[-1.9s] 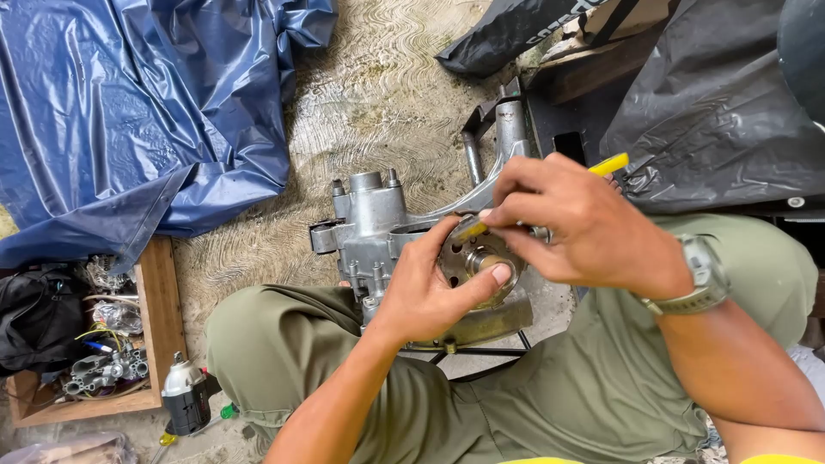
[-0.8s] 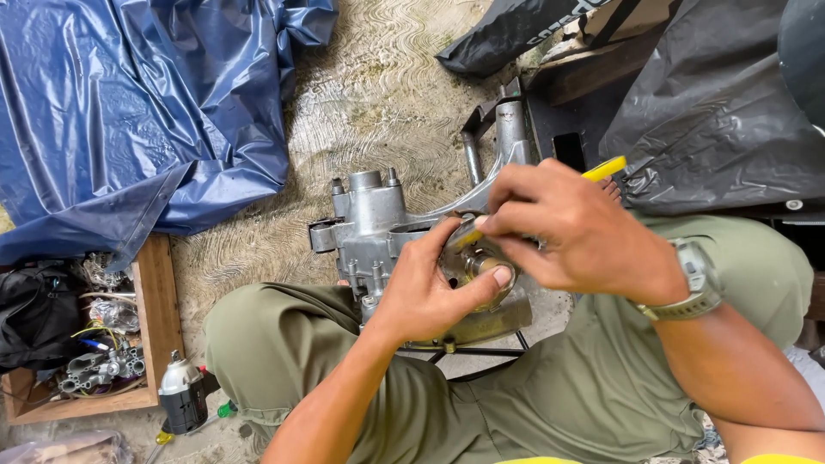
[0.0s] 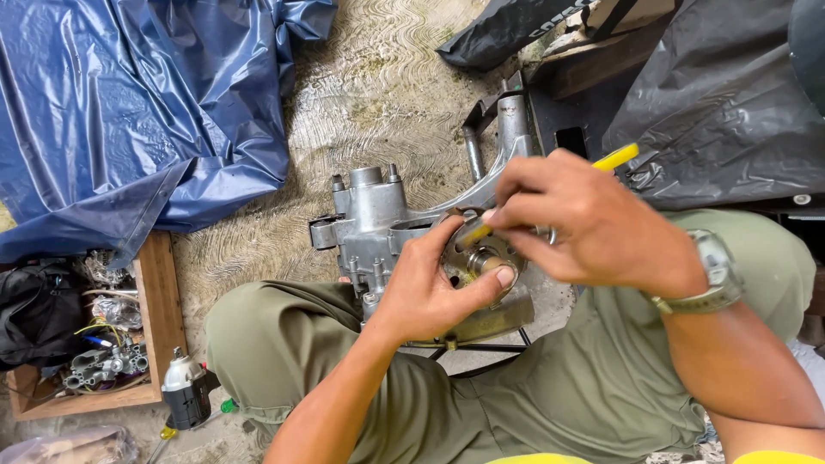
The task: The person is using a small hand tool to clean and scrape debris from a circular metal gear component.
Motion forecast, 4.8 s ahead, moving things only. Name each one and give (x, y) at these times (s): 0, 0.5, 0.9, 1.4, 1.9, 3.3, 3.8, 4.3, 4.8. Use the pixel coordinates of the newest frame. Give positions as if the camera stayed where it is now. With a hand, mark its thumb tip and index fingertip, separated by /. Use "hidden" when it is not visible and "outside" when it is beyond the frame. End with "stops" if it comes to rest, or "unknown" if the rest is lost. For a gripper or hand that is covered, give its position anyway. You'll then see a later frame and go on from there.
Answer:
yellow-handled scraper tool: (478, 233) (466, 241) (472, 240) (470, 238) (485, 228) (460, 250) (484, 227) (471, 233) (519, 178)
right hand: (512, 231)/(499, 227) (497, 245)/(487, 238) (501, 239)/(491, 235) (499, 236)/(490, 232) (516, 225)/(505, 223) (491, 251)/(481, 244) (514, 227)/(505, 223) (500, 232)/(491, 228) (547, 185)/(543, 177)

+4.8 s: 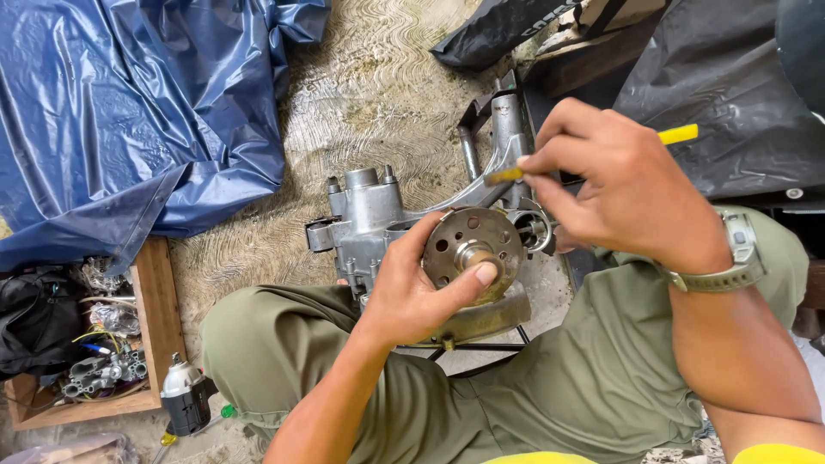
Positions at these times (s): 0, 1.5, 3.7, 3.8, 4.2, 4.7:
yellow-handled scraper tool: (509, 174) (481, 205) hidden (690, 221) (541, 182) (462, 204)
round perforated metal gear disc: (472, 254) (463, 246) (456, 235) (455, 233) (448, 230) (453, 234)
left hand: (483, 276)/(476, 231) (484, 263)/(454, 223) (469, 256)/(435, 220) (467, 253)/(433, 218) (463, 251)/(424, 203) (477, 256)/(461, 209)
right hand: (537, 180)/(533, 172) (512, 213)/(512, 206) unknown

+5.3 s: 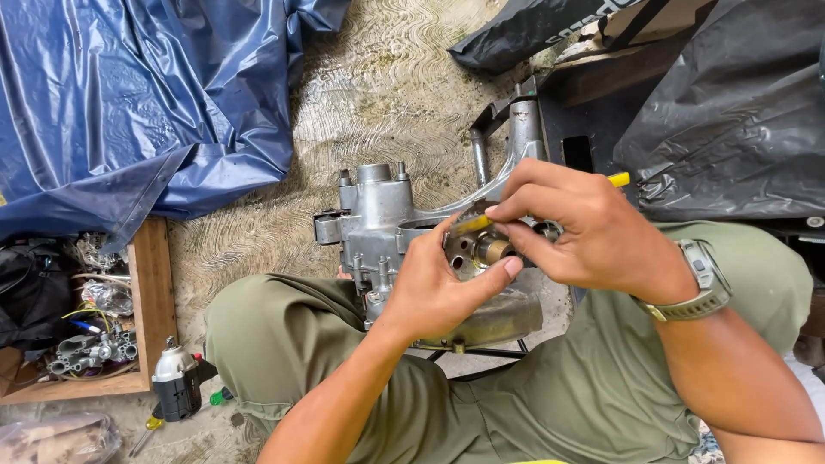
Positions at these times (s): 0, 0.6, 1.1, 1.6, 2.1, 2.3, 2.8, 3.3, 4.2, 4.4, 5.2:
yellow-handled scraper tool: (478, 223) (476, 226) (505, 207) (507, 199) (503, 199) (533, 190) (502, 213) (496, 213) (506, 199) stops
right hand: (514, 225)/(505, 215) (514, 229)/(505, 217) (532, 218)/(523, 208) (533, 212)/(529, 202) (532, 208)/(534, 200) (549, 200)/(547, 193) (531, 222)/(526, 210) (529, 222)/(527, 213) (530, 217)/(534, 209) (538, 200)/(542, 198) (526, 209)/(530, 202)

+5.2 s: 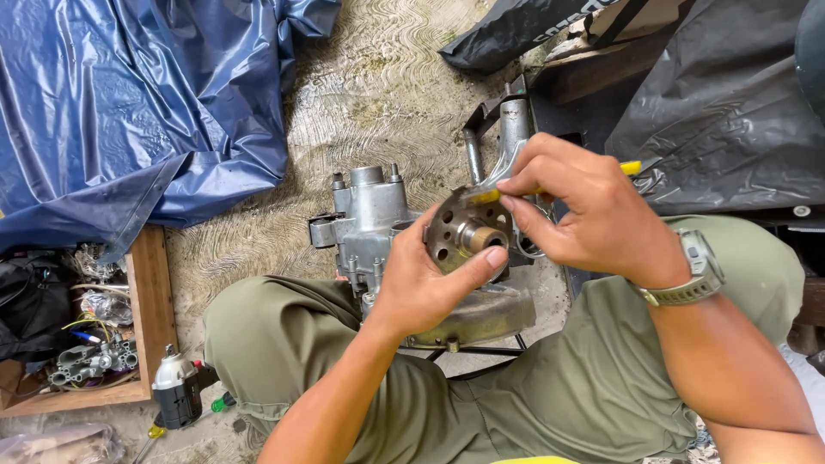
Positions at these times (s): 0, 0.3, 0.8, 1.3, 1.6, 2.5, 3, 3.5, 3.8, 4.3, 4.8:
yellow-handled scraper tool: (489, 196) (479, 203) (492, 196) (559, 155) (550, 168) (490, 189) (493, 189) (485, 195) (483, 195) (477, 197) (487, 191)
round perforated metal gear disc: (469, 233) (470, 237) (471, 240) (467, 231) (453, 217) (460, 226) (462, 229) (467, 233) (467, 234) (464, 232) (457, 227)
left hand: (495, 259)/(488, 215) (497, 261)/(490, 218) (497, 266)/(490, 221) (467, 237)/(467, 200) (456, 232)/(441, 189) (485, 245)/(448, 203) (487, 247)/(451, 209) (492, 250)/(458, 214) (492, 249)/(456, 212) (488, 250)/(453, 215) (485, 245)/(449, 208)
right hand: (511, 205)/(514, 198) (507, 208)/(516, 203) (514, 206)/(522, 201) (551, 164)/(549, 148) (541, 178)/(545, 168) (518, 204)/(520, 196) (519, 205)/(522, 199) (515, 209)/(518, 201) (516, 210)/(515, 200) (509, 212)/(511, 204) (514, 207)/(514, 199)

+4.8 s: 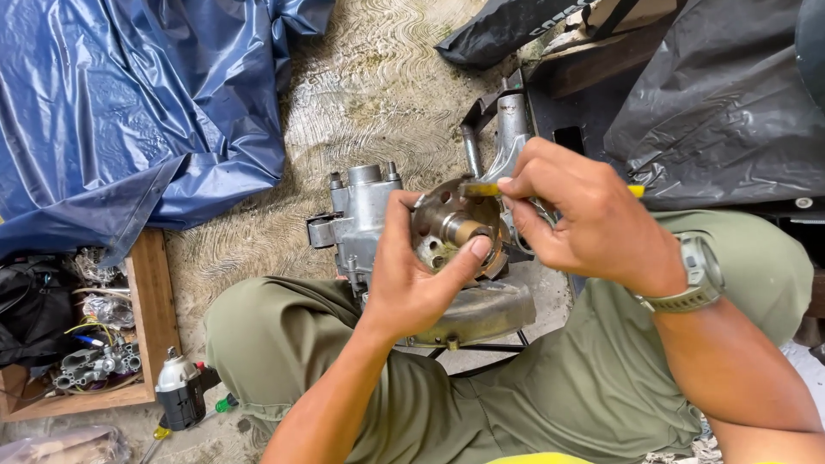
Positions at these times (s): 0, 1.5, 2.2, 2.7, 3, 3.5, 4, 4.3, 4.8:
yellow-handled scraper tool: (486, 189) (518, 211) (496, 191) (493, 194) (496, 196) (487, 188) (481, 183) (477, 182) (474, 175)
round perforated metal gear disc: (456, 227) (447, 214) (454, 220) (443, 213) (444, 213) (441, 208) (429, 207) (430, 208) (443, 214)
left hand: (486, 245)/(449, 208) (464, 222)/(422, 194) (478, 224)/(425, 196) (472, 219)/(418, 188) (471, 220)/(418, 190) (461, 214)/(407, 186) (457, 213)/(418, 174) (461, 217)/(425, 181) (472, 222)/(437, 184)
right hand: (514, 205)/(514, 198) (516, 210)/(513, 204) (504, 200)/(506, 213) (503, 202)/(505, 218) (504, 202)/(504, 215) (504, 207)/(497, 209) (506, 204)/(494, 209) stops

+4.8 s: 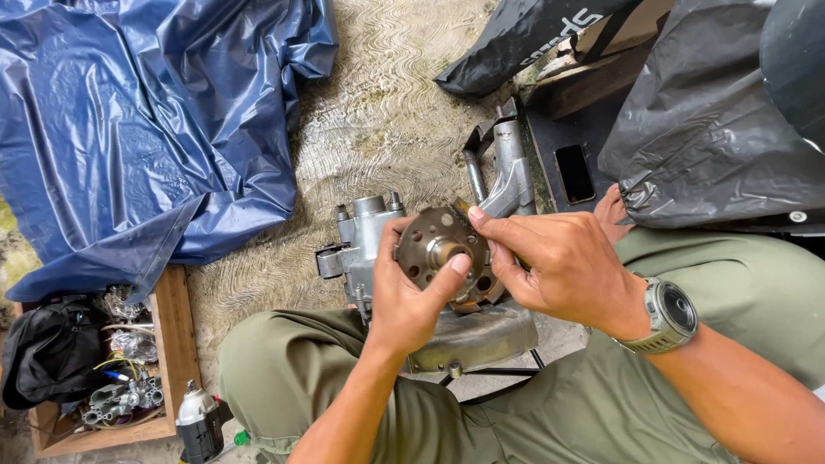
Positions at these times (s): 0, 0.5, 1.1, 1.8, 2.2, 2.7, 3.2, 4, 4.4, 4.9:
round perforated metal gear disc: (441, 250) (431, 245) (422, 241) (441, 255) (429, 243) (425, 241) (433, 247) stops
left hand: (467, 258)/(435, 219) (466, 258)/(432, 220) (456, 251)/(422, 213) (465, 262)/(433, 225) (450, 250)/(421, 215) (447, 246)/(418, 215) (454, 255)/(424, 222) stops

